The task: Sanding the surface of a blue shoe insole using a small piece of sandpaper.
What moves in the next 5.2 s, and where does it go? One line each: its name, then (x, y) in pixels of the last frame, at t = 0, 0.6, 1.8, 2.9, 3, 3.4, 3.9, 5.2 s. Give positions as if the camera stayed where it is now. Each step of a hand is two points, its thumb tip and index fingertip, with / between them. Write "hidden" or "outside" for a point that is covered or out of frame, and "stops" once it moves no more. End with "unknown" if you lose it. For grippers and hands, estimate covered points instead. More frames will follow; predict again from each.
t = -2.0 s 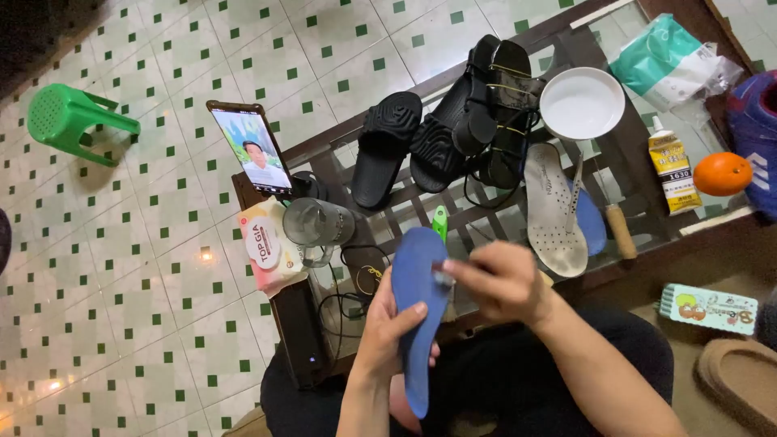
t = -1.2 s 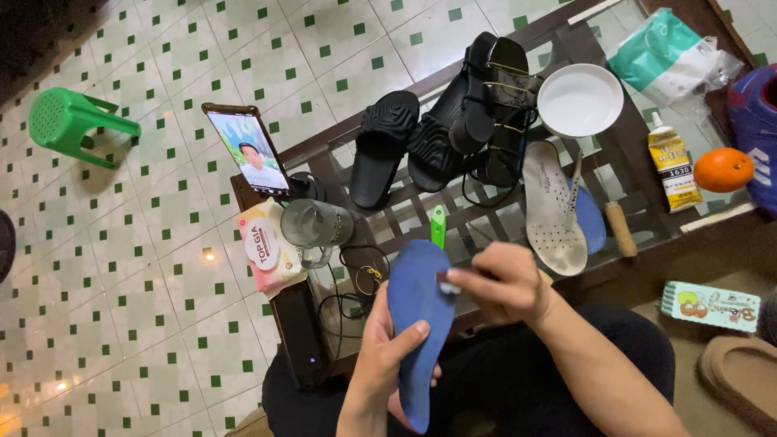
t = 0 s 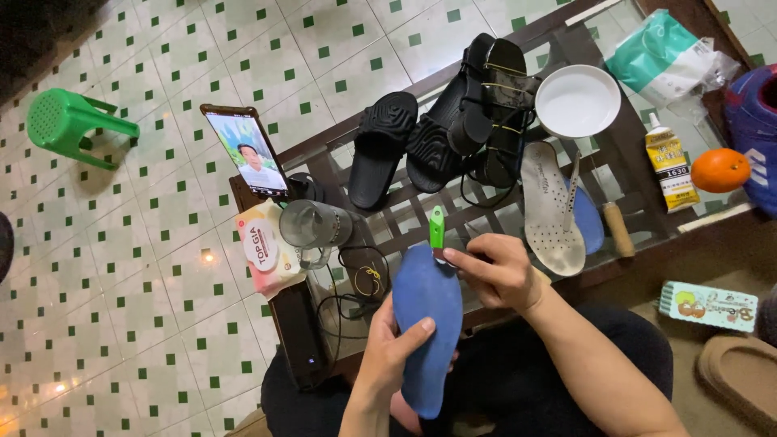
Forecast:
blue shoe insole: (429, 328) (419, 349) (419, 347) (418, 338) (422, 345) (422, 341) (431, 348) (426, 342)
small piece of brown sandpaper: (443, 257) (436, 276) (440, 257) (436, 319) (441, 289) (438, 298) (440, 272) (434, 281)
left hand: (433, 318)/(428, 286) (427, 309)/(425, 295) (430, 312)/(428, 287) (422, 298)/(418, 290) (428, 310)/(430, 289) (426, 305)/(427, 287) (433, 312)/(433, 291) (424, 307)/(422, 292)
right hand: (466, 266)/(447, 252) (461, 273)/(438, 271) (462, 261)/(445, 250) (441, 319)/(438, 310) (467, 290)/(443, 280) (461, 311)/(440, 293) (463, 275)/(442, 265) (457, 291)/(439, 274)

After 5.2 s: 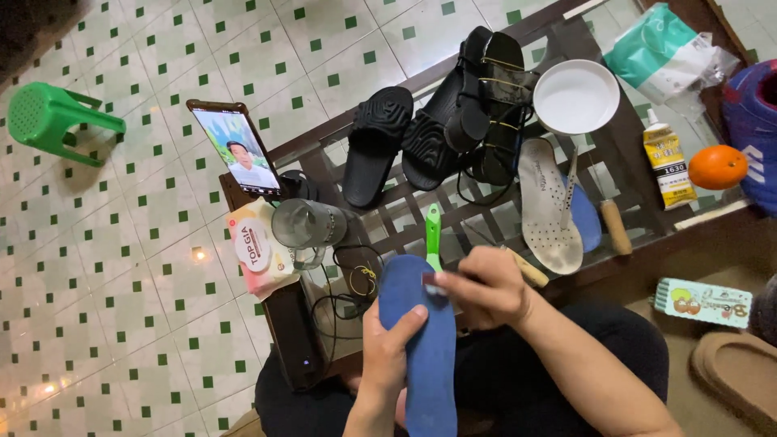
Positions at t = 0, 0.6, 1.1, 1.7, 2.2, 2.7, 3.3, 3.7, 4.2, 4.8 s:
blue shoe insole: (425, 345) (419, 340) (422, 352) (438, 359) (443, 360) (445, 361) (428, 339) (407, 331) (410, 331) (433, 361)
small piece of brown sandpaper: (433, 283) (447, 296) (451, 289) (449, 279) (452, 277) (449, 282) (446, 253) (428, 331) (428, 334) (432, 301)
left hand: (423, 309)/(421, 293) (419, 305)/(413, 286) (429, 319)/(427, 283) (445, 334)/(445, 302) (452, 337)/(450, 314) (451, 337)/(450, 319) (415, 303)/(427, 309) (402, 304)/(409, 303) (411, 299)/(407, 302) (438, 330)/(432, 323)
right hand: (457, 293)/(438, 276) (470, 296)/(451, 289) (476, 300)/(455, 282) (475, 287)/(452, 272) (471, 283)/(449, 271) (468, 285)/(443, 281) (461, 272)/(443, 242) (430, 331)/(428, 326) (446, 332)/(430, 328) (456, 306)/(434, 295)

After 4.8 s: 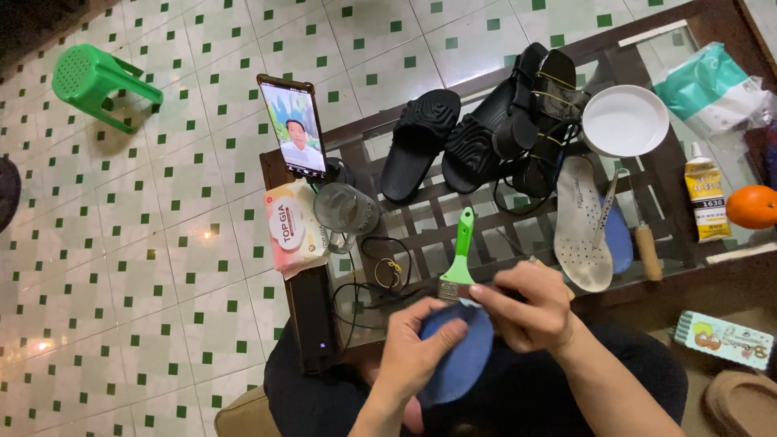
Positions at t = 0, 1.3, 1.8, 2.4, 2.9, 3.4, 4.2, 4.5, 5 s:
blue shoe insole: (459, 354) (453, 334) (470, 344) (455, 312) (459, 318) (449, 316) (457, 317) (458, 319) (451, 317)
small piece of brown sandpaper: (469, 294) (478, 250) (464, 268) (457, 293) (462, 272) (469, 287) (466, 271) (467, 274) (466, 281)
left hand: (467, 325)/(460, 318) (449, 300)/(438, 299) (436, 290)/(489, 280) (477, 314)/(464, 256) (472, 325)/(481, 278) (461, 322)/(460, 258) (469, 323)/(476, 284) (471, 327)/(473, 275) (461, 319)/(464, 261)
right hand: (492, 302)/(472, 288) (496, 271)/(478, 248) (481, 281)/(459, 266) (475, 319)/(468, 287) (477, 293)/(473, 261) (480, 307)/(482, 279) (476, 292)/(475, 264) (479, 298)/(478, 267) (481, 306)/(480, 274)

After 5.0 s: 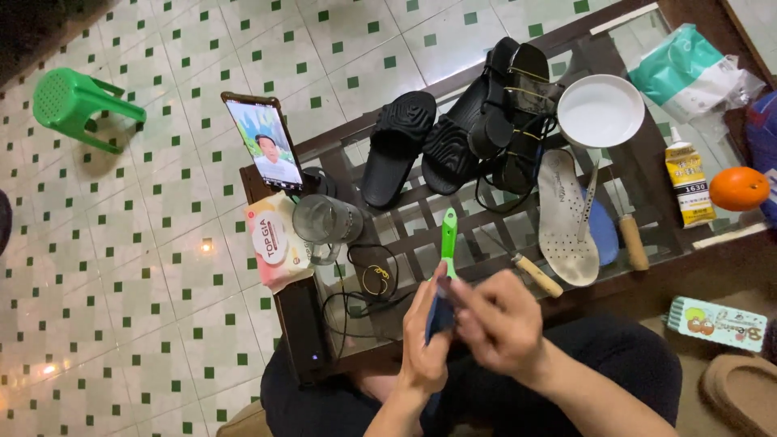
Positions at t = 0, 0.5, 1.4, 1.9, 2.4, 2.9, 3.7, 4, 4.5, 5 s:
blue shoe insole: (436, 325) (444, 327) (442, 331) (440, 336) (440, 330) (444, 331) (442, 332) (442, 354) (423, 355) (434, 357)
small piece of brown sandpaper: (447, 289) (454, 255) (452, 257) (446, 301) (461, 269) (451, 275) (446, 301) (458, 246) (409, 329) (429, 287)
left hand: (446, 327)/(447, 266) (453, 333)/(451, 269) (453, 341)/(448, 274) (452, 330)/(445, 269) (450, 335)/(440, 271) (459, 336)/(461, 287) (458, 320)/(450, 267) (429, 303)/(467, 293) (414, 301)/(416, 286) (429, 303)/(445, 300)
right hand: (464, 313)/(460, 282) (468, 278)/(464, 250) (466, 282)/(462, 255) (466, 323)/(456, 292) (474, 291)/(473, 265) (462, 299)/(459, 269) (463, 326)/(456, 294) (470, 268)/(466, 241) (432, 343)/(415, 319) (445, 296)/(433, 275)

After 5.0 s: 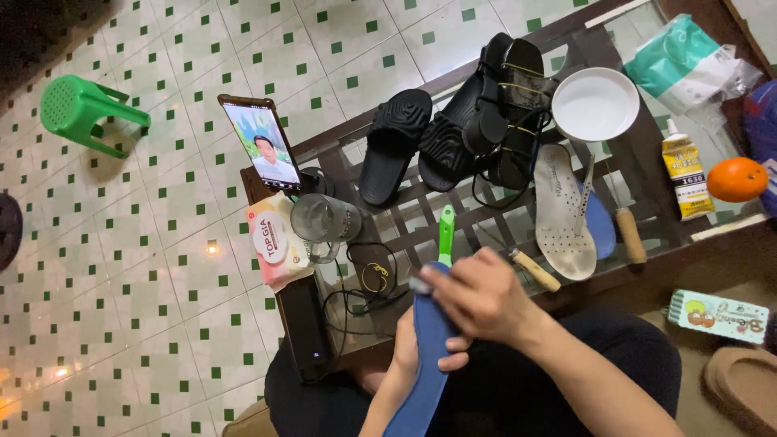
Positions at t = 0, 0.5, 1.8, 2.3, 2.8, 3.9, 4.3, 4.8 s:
blue shoe insole: (431, 352) (433, 356) (406, 398) (408, 397) (416, 382) (440, 335) (440, 340) (439, 346)
small piece of brown sandpaper: (420, 282) (438, 254) (432, 349) (434, 351) (446, 335) (454, 251) (431, 281) (430, 285)
left hand: (425, 299)/(441, 295) (433, 299)/(461, 312) (397, 339)/(428, 331) (405, 336)/(430, 333) (408, 318)/(439, 317) (399, 267)/(460, 266) (409, 282)/(471, 300) (452, 351)/(471, 339)
right hand: (436, 290)/(423, 270) (451, 269)/(440, 247) (634, 342)/(631, 330) unknown

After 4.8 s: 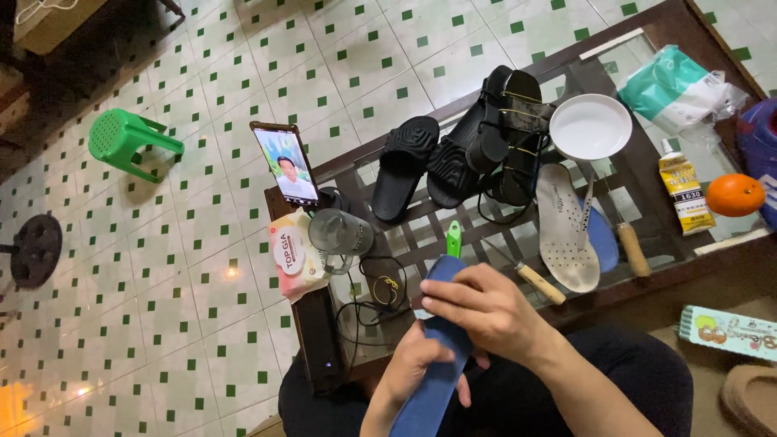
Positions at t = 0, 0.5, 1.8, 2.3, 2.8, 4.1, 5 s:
blue shoe insole: (442, 350) (446, 349) (435, 326) (433, 321) (438, 326) (446, 313) (434, 319)
small piece of brown sandpaper: (432, 289) (437, 267) (422, 276) (435, 260) (428, 281) (455, 249) (441, 248)
left hand: (454, 353)/(473, 344) (453, 363)/(468, 324) (442, 329)/(453, 300) (441, 324)/(444, 277) (446, 331)/(464, 307) (456, 322)/(454, 269) (425, 281)/(466, 300)
right hand: (444, 302)/(429, 293) (445, 294)/(438, 275) (439, 278)/(425, 267) (455, 269)/(435, 259) (449, 283)/(429, 273) (467, 267)/(464, 241) (454, 266)/(445, 244)

